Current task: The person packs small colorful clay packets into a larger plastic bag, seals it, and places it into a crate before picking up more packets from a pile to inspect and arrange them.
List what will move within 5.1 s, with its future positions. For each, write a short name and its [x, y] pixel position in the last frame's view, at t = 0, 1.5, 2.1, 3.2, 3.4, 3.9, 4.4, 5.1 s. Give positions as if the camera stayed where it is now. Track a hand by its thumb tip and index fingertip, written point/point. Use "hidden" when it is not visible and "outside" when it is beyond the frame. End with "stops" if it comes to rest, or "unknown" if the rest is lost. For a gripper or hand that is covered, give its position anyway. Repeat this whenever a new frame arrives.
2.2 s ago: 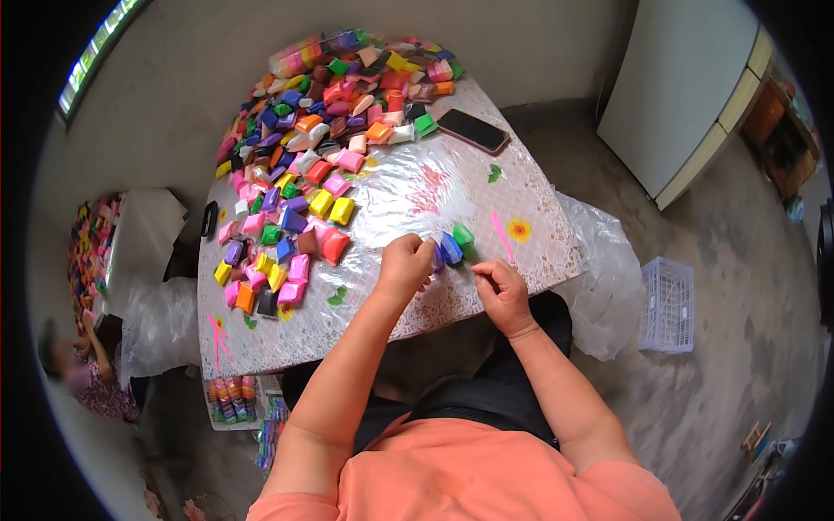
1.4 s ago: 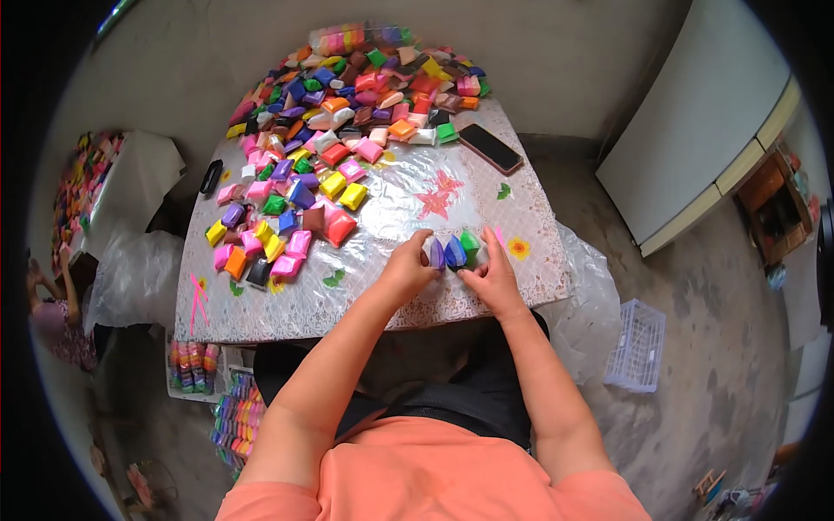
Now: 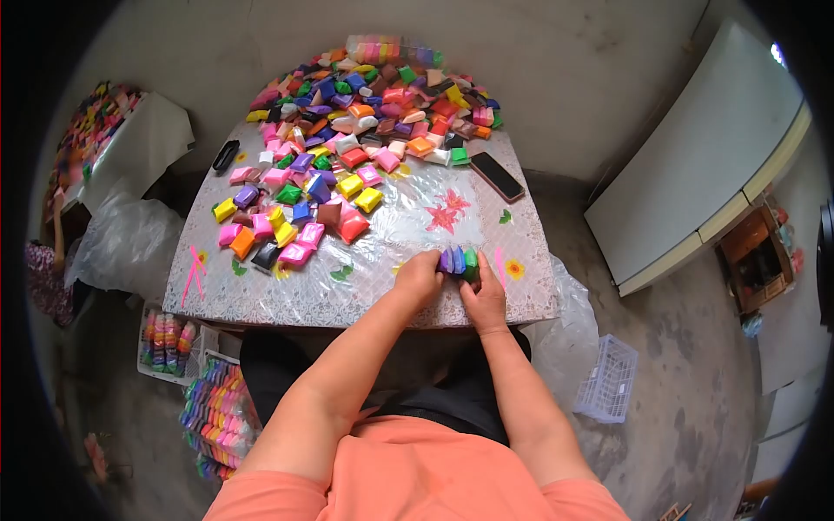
brown clay packet: [328, 216] [328, 216] [336, 212] [418, 338] [420, 348] [423, 348] [424, 345] [410, 273]
left hand: [441, 275]/[439, 257] [440, 284]/[435, 247] [342, 215]/[331, 204] [401, 322]/[420, 322] [403, 329]/[426, 336] [406, 343]/[418, 355] [410, 339]/[419, 350] [403, 263]/[409, 263]
right hand: [463, 284]/[481, 250] [467, 284]/[482, 254] [474, 300]/[470, 300] [434, 341]/[431, 322] [437, 345]/[436, 339] [445, 344]/[446, 324] [426, 362]/[430, 347] [476, 297]/[482, 282]

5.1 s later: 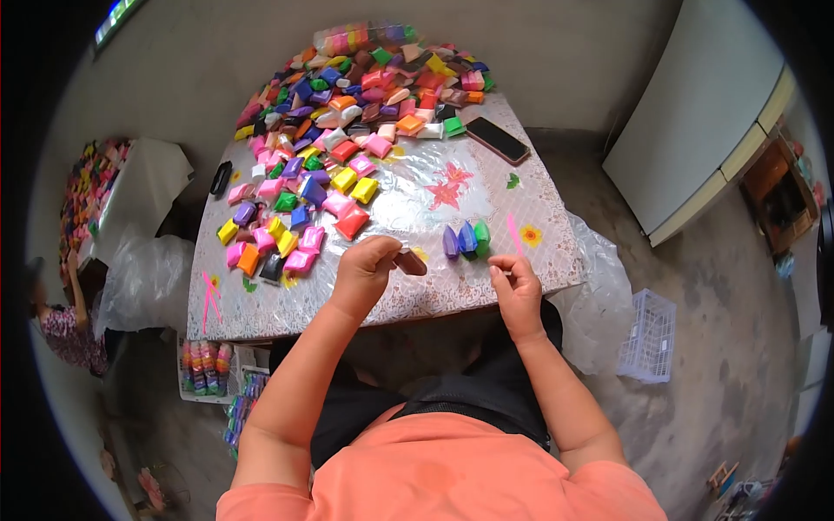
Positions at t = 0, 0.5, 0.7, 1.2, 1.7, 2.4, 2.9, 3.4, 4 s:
brown clay packet: [409, 262] [443, 243] stops
black clay packet: [272, 267] [272, 267] [272, 267] [272, 267] [272, 267] [272, 267] [273, 271] [354, 335] [384, 346]
left hand: [399, 253]/[405, 252] [434, 248]/[441, 248] [427, 244]/[443, 230] [435, 263]/[430, 230] [435, 267]/[430, 233] [371, 274]/[368, 257] [281, 281]/[259, 268] [358, 362]/[345, 321] [359, 357]/[376, 352]
right hand: [488, 275]/[492, 258] [474, 264]/[493, 223] [474, 265]/[494, 224] [473, 264]/[490, 224] [476, 264]/[494, 226] [484, 281]/[478, 283] [483, 281]/[476, 281] [383, 346]/[380, 322] [406, 355]/[412, 350]

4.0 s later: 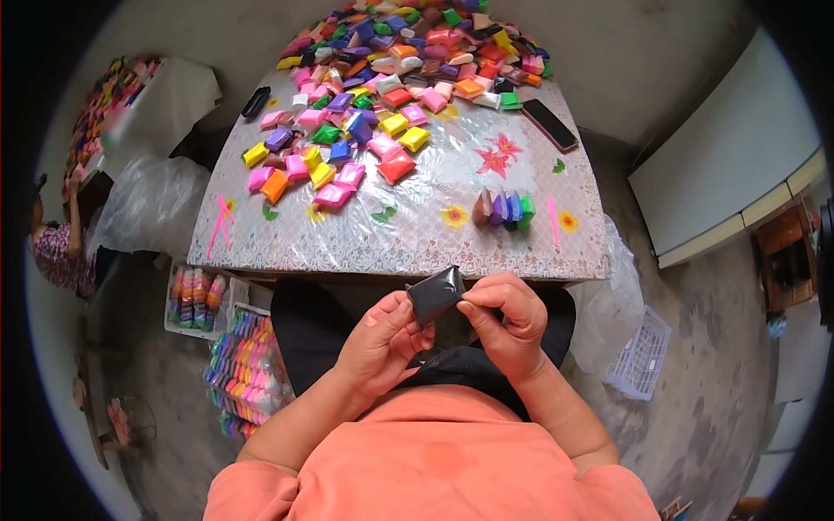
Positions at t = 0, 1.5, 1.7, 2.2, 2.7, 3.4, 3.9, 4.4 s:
black clay packet: [435, 294] [443, 319] [445, 312] [456, 284] [466, 196] [471, 208] stops
left hand: [403, 302]/[421, 300] [423, 311]/[428, 302] [425, 305]/[428, 297] [427, 274]/[431, 284] [463, 187]/[456, 197] [466, 196]/[462, 202] [472, 194]/[465, 200] [429, 231]/[421, 239]
right hand: [459, 307]/[470, 302] [462, 316]/[450, 297] [467, 303]/[457, 293] [471, 309]/[477, 297] [550, 227]/[553, 215] [537, 230]/[545, 207] stops

